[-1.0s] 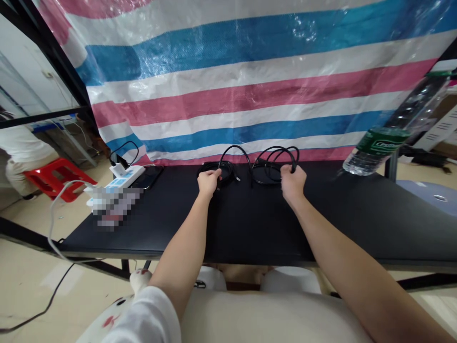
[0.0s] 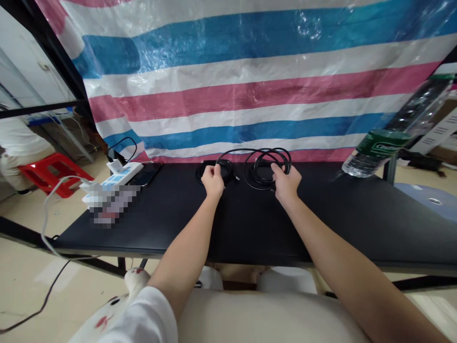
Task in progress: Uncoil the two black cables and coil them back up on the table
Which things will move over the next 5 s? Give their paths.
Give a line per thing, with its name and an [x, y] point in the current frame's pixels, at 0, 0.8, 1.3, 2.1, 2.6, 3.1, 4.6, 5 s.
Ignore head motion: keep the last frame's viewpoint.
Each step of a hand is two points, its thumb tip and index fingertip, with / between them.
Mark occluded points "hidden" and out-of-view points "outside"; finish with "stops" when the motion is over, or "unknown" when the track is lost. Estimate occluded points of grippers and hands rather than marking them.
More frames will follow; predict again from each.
black coiled cable: [263, 166] [238, 164] [213, 161] [209, 169] [211, 170] [217, 171] stops
left hand: [217, 166]/[219, 170] [229, 171]/[223, 172] [204, 165]/[198, 164] [212, 175]/[207, 171] [222, 182]/[227, 175] [223, 184]/[228, 176] [225, 180]/[226, 182] [223, 172]/[223, 170]
right hand: [270, 161]/[281, 171] [248, 163]/[252, 177] [225, 164]/[227, 166] [218, 171]/[220, 169] [228, 178]/[227, 171] [251, 179]/[248, 176] [262, 175]/[259, 175] [280, 176]/[284, 177]

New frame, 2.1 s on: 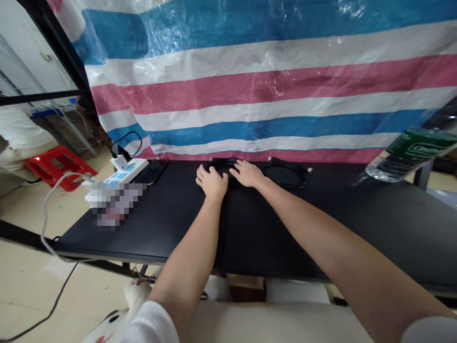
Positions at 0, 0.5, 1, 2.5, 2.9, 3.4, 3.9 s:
black coiled cable: [224, 169] [227, 170] [236, 171] stops
left hand: [223, 174]/[217, 170] [234, 182]/[239, 175] [236, 184]/[240, 176] [238, 180]/[238, 182] [237, 171]/[236, 169] [236, 174]/[236, 169] [255, 181]/[243, 158]
right hand: [229, 170]/[231, 167] [240, 177]/[239, 170] [266, 180]/[262, 176] [279, 175]/[276, 175] [298, 177]/[302, 178] [291, 168]/[294, 174] [294, 164]/[292, 163]

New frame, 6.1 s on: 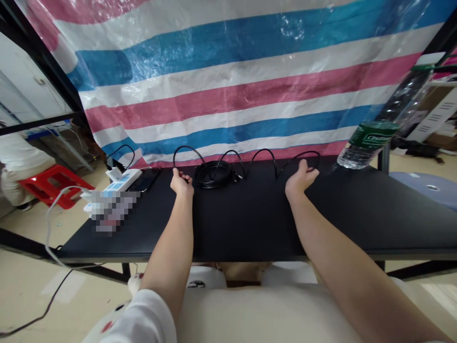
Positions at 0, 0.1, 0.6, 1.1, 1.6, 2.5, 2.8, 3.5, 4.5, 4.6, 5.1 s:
black coiled cable: [214, 173] [214, 173] [214, 173] [214, 173] [214, 173] [214, 173] [214, 173] [214, 173] [218, 175] [224, 176] [244, 178]
black coiled cable: [246, 162] [248, 162] [254, 163] [248, 165] [250, 164] [249, 169] [239, 167] [212, 162] [220, 173] [226, 174] [246, 176]
black coiled cable bundle: [214, 178] [214, 178] [214, 178] [214, 178] [214, 178] [214, 178] [214, 178] [214, 178] [218, 178] [224, 179] [245, 180]
left hand: [174, 169]/[179, 174] [184, 163]/[190, 171] [197, 165]/[202, 172] [208, 166]/[210, 174] [218, 170]/[219, 177] [245, 173]/[239, 183] [223, 166]/[224, 182] [200, 166]/[205, 168] [197, 175]/[193, 172] [197, 175]/[194, 172] [205, 177]/[203, 175]
right hand: [299, 158]/[300, 166] [284, 159]/[296, 165] [283, 160]/[290, 168] [253, 170]/[270, 171] [278, 154]/[277, 170] [259, 157]/[266, 175] [248, 165]/[253, 174] [224, 160]/[226, 164] [218, 187]/[227, 180] [224, 187]/[235, 180] [246, 194]/[254, 185]

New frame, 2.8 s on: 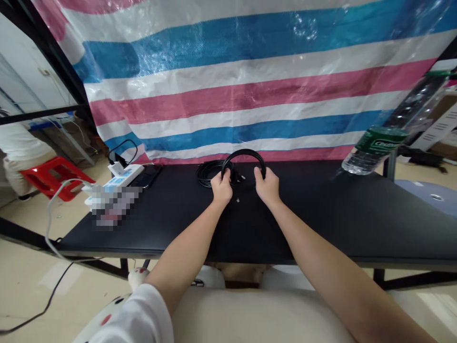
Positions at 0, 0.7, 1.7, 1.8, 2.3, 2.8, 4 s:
black coiled cable: [214, 171] [214, 171] [221, 175] [228, 176] [248, 179] [256, 179] [263, 174]
black coiled cable: [243, 167] [216, 161] [223, 173] [229, 174] [249, 176] [256, 177] [263, 171]
black coiled cable bundle: [214, 176] [214, 176] [221, 177] [228, 179] [248, 181] [256, 181] [263, 177]
left hand: [228, 166]/[228, 182] [203, 164]/[208, 166] [200, 173]/[196, 170] [200, 173]/[197, 170] [208, 176]/[206, 174] [208, 176]/[207, 175] [210, 177]/[210, 176]
right hand: [253, 166]/[257, 175] [228, 159]/[230, 164] [220, 187]/[230, 180] [227, 187]/[237, 180] [248, 194]/[257, 186] [252, 195]/[264, 188] [283, 170]/[281, 169]

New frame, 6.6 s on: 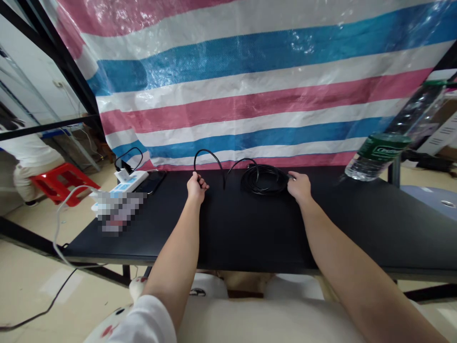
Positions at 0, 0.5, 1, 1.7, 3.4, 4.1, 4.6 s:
black coiled cable: [244, 171] [248, 175] [252, 168] [250, 170] [251, 168] [220, 184] [221, 185]
left hand: [195, 169]/[198, 177] [203, 175]/[206, 180] [191, 175]/[193, 177] unknown
right hand: [286, 179]/[283, 173] [286, 178]/[287, 176] [306, 165]/[308, 168] [293, 158]/[289, 168] [259, 163]/[267, 175] [234, 187]/[237, 182] [228, 203]/[223, 194]

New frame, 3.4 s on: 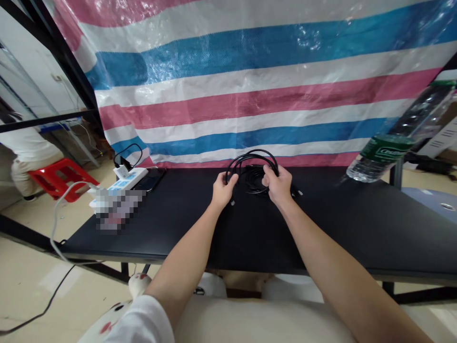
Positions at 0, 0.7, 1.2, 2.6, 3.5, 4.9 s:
black coiled cable: [252, 167] [220, 182] [221, 183] [216, 176] stops
left hand: [236, 176]/[232, 178] [205, 172]/[208, 174] [208, 183]/[204, 175] [222, 183]/[205, 174] [228, 181]/[213, 167] [221, 166]/[219, 178]
right hand: [261, 162]/[268, 174] [234, 186]/[237, 181] [228, 202]/[223, 193] [273, 172]/[270, 171] [278, 174]/[274, 175] [308, 163]/[298, 165]

